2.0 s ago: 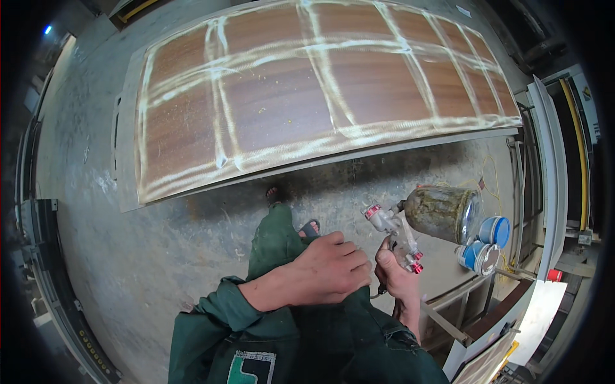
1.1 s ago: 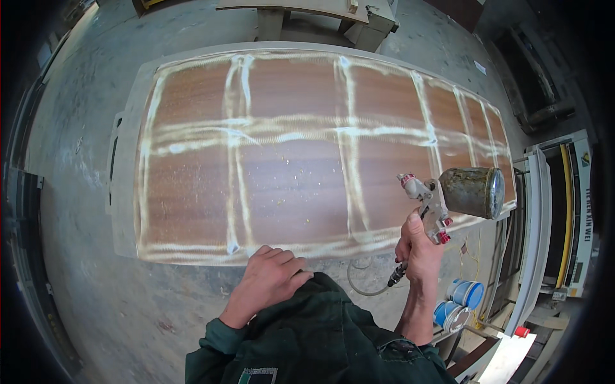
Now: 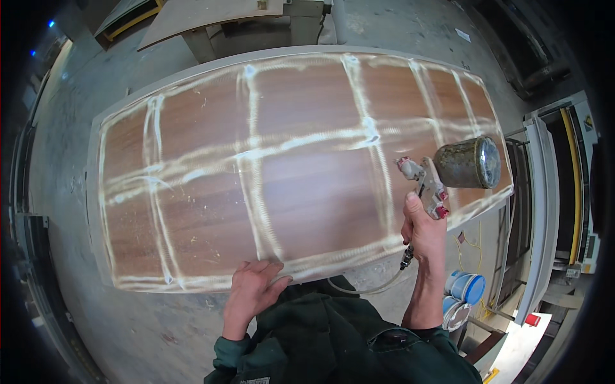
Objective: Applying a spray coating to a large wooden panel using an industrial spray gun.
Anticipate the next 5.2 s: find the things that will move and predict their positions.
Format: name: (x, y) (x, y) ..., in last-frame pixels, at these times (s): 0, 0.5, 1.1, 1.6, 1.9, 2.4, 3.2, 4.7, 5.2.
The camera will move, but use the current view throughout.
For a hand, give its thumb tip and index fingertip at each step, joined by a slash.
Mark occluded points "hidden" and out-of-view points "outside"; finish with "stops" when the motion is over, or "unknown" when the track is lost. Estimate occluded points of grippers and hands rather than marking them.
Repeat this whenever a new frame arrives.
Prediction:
metal spray gun with paint cup and air hose: (436, 177) (441, 240) (392, 336) (382, 361) (415, 359) (435, 307) (419, 305) (497, 266) (491, 282)
left hand: (286, 282)/(279, 270) (305, 289)/(296, 275) (273, 332)/(266, 318) (269, 343)/(261, 332) (281, 342)/(273, 331) (320, 339)/(312, 324) (346, 314)/(334, 305) (421, 282)/(411, 272) (413, 289)/(403, 280)
right hand: (408, 193)/(408, 204) (417, 257)/(418, 262) (367, 352)/(370, 349) (356, 373)/(359, 370) (389, 364)/(388, 364) (409, 326)/(409, 325) (402, 329)/(405, 320) (485, 280)/(483, 283) (479, 293)/(476, 298)

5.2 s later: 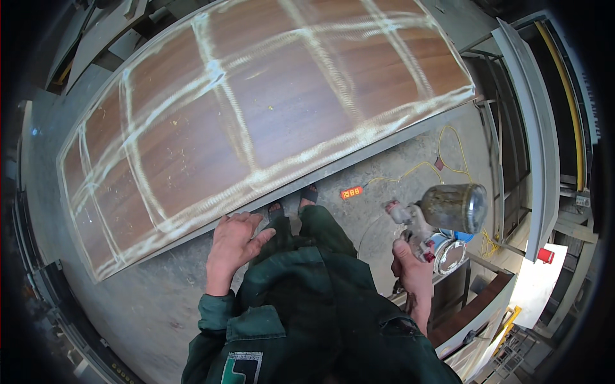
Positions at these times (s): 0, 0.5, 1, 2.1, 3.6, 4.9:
metal spray gun with paint cup and air hose: (423, 220) (406, 264) (396, 257) (390, 248) (467, 291) (448, 304)
left hand: (271, 234)/(260, 222) (245, 251)/(236, 240) (235, 253)/(226, 242) (241, 249)/(233, 235) (375, 277)/(363, 267) (351, 227)/(347, 212)
right hand: (396, 239)/(400, 246) (373, 278)/(379, 278) (358, 269)/(365, 269) (359, 267)/(361, 254) (450, 295)/(447, 293) (434, 300)/(429, 299)

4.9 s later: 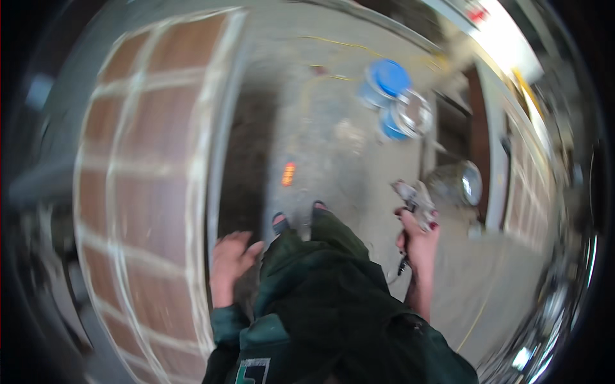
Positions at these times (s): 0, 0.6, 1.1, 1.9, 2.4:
metal spray gun with paint cup and air hose: (429, 197) (452, 202) (480, 122) (480, 23) (492, 18)
left hand: (261, 245)/(251, 236) (349, 155)/(345, 143) (413, 106)/(404, 101) (449, 14)/(446, 16) (466, 6)/(464, 7)
right hand: (407, 212)/(403, 214) (436, 201)/(432, 205) (468, 117)/(465, 123) (472, 13)/(471, 17) (490, 10)/(489, 15)

